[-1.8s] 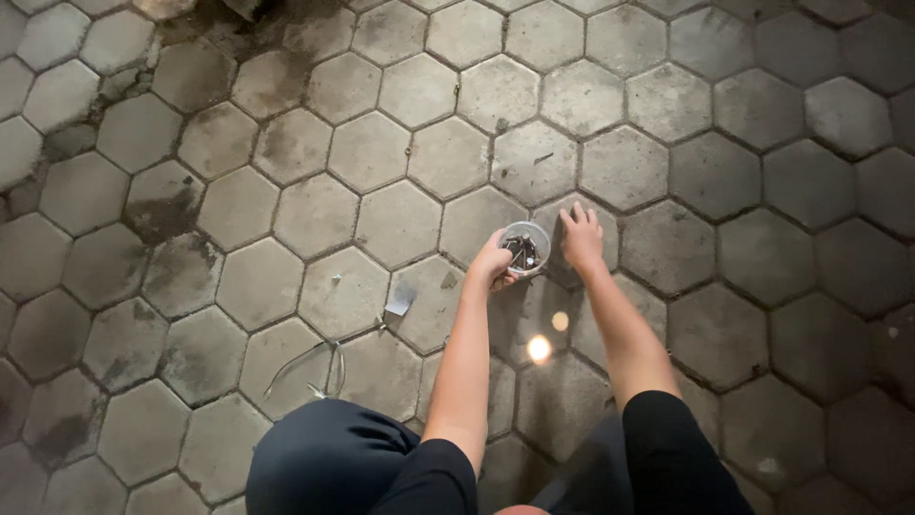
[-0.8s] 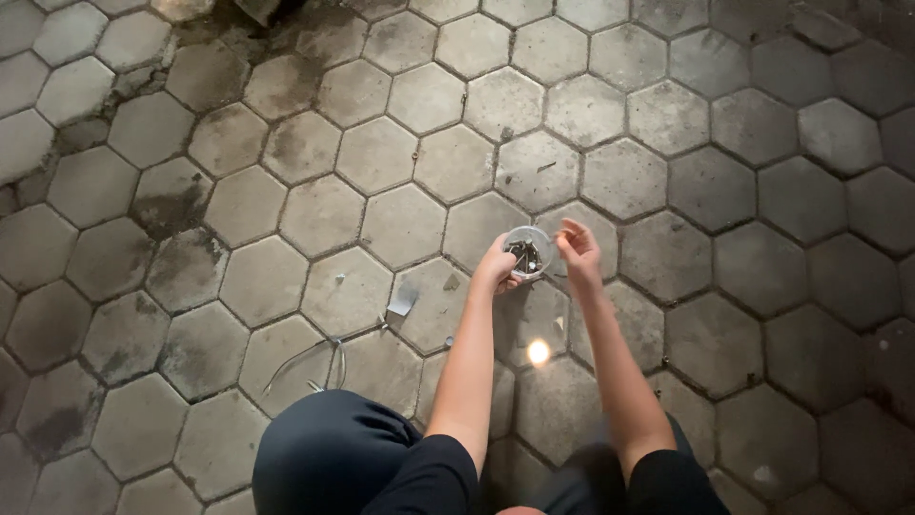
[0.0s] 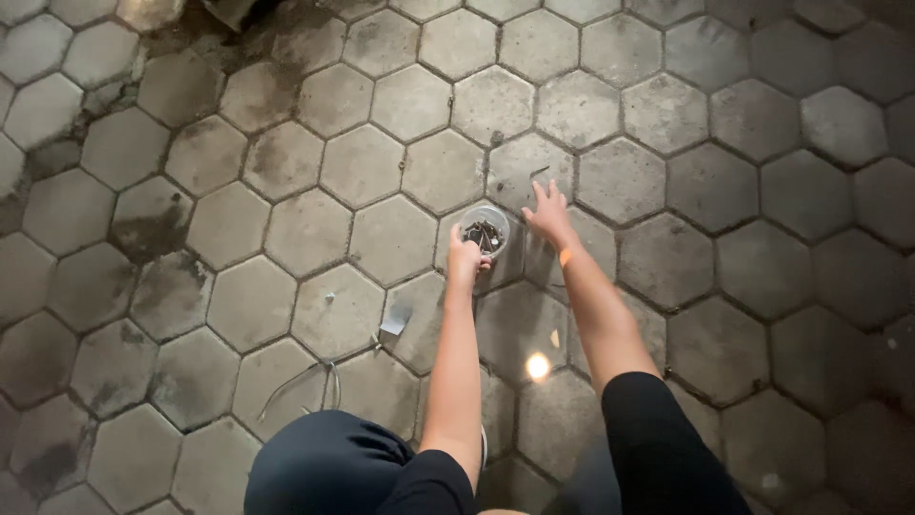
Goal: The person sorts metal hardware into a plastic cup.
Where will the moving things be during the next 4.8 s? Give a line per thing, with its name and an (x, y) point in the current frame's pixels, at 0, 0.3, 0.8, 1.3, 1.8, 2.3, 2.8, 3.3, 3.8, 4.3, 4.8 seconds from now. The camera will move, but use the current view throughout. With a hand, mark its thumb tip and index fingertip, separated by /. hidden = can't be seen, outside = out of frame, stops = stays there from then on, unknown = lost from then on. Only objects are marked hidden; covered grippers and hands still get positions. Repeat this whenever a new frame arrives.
clear plastic cup of hardware: (483, 230) (479, 231) (476, 236) (482, 232) (471, 237) (516, 232) (503, 256) (496, 269) (436, 250) (460, 233) (505, 257)
left hand: (469, 245)/(457, 219) (467, 246)/(457, 221) (463, 249)/(452, 224) (466, 248)/(458, 219) (458, 249)/(449, 221) (502, 252)/(490, 221) (492, 268)/(485, 242) (486, 286)/(482, 255) (420, 265)/(412, 238) (438, 239)/(443, 209) (486, 258)/(497, 234)
right hand: (521, 210)/(535, 179) (524, 220)/(522, 205) (534, 205)/(530, 166) (540, 187)/(538, 183) (522, 241)/(530, 225) (509, 312)/(525, 274) (520, 302)/(535, 275) (539, 303)/(548, 281) (545, 312)/(547, 284) (582, 318)/(582, 314) (565, 270)/(566, 265)

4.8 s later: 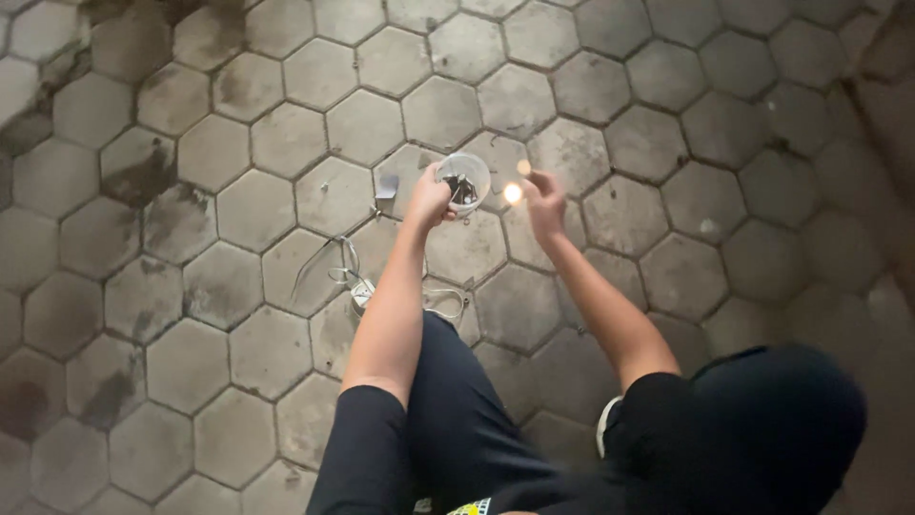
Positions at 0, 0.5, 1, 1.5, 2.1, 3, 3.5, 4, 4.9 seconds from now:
clear plastic cup of hardware: (462, 183) (482, 188) (499, 198) (500, 201) (508, 188) (504, 187) (510, 190) (514, 185) (523, 184)
small dark bolt: hidden hidden (669, 155) (669, 155) (669, 155) (669, 155) (669, 155) (669, 155) (690, 146)
left hand: (443, 189)/(448, 162) (472, 191)/(476, 167) (480, 200)/(491, 173) (483, 209)/(489, 181) (493, 201)/(488, 171) (492, 204)/(487, 172) (498, 201)/(495, 172) (495, 196)/(495, 165) (506, 198)/(506, 166)
right hand: (525, 181)/(525, 176) (492, 186)/(496, 176) (593, 210)/(594, 206) (581, 211)/(576, 197) (543, 169)/(542, 164) (577, 179)/(579, 169) (645, 179)/(652, 177) (573, 142)/(582, 126) (681, 156)/(673, 156)

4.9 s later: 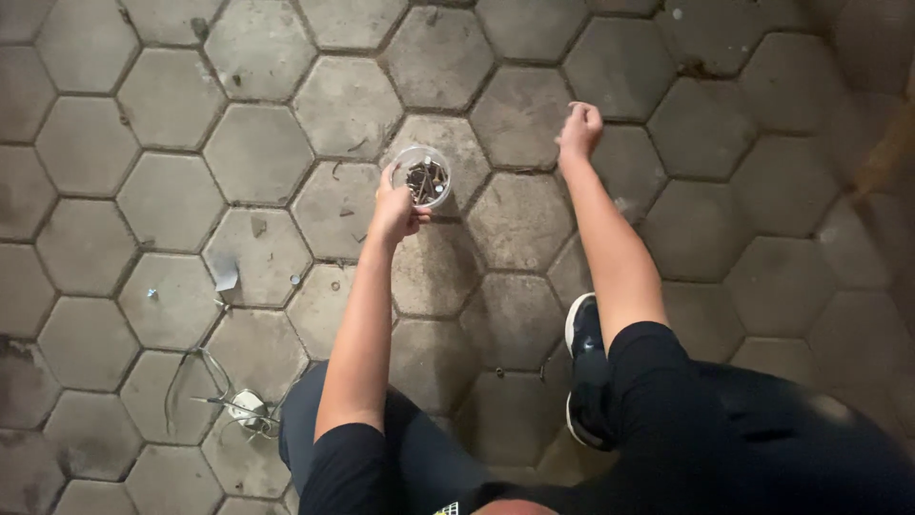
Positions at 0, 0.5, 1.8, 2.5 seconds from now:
clear plastic cup of hardware: (420, 177) (426, 167) (296, 199) (298, 226)
left hand: (406, 199)/(398, 162) (407, 192)/(399, 150) (291, 223)/(279, 192) (286, 246)/(265, 214)
right hand: (578, 103)/(570, 105) (578, 115)/(584, 118) (396, 216)/(399, 182) (385, 185)/(390, 175)

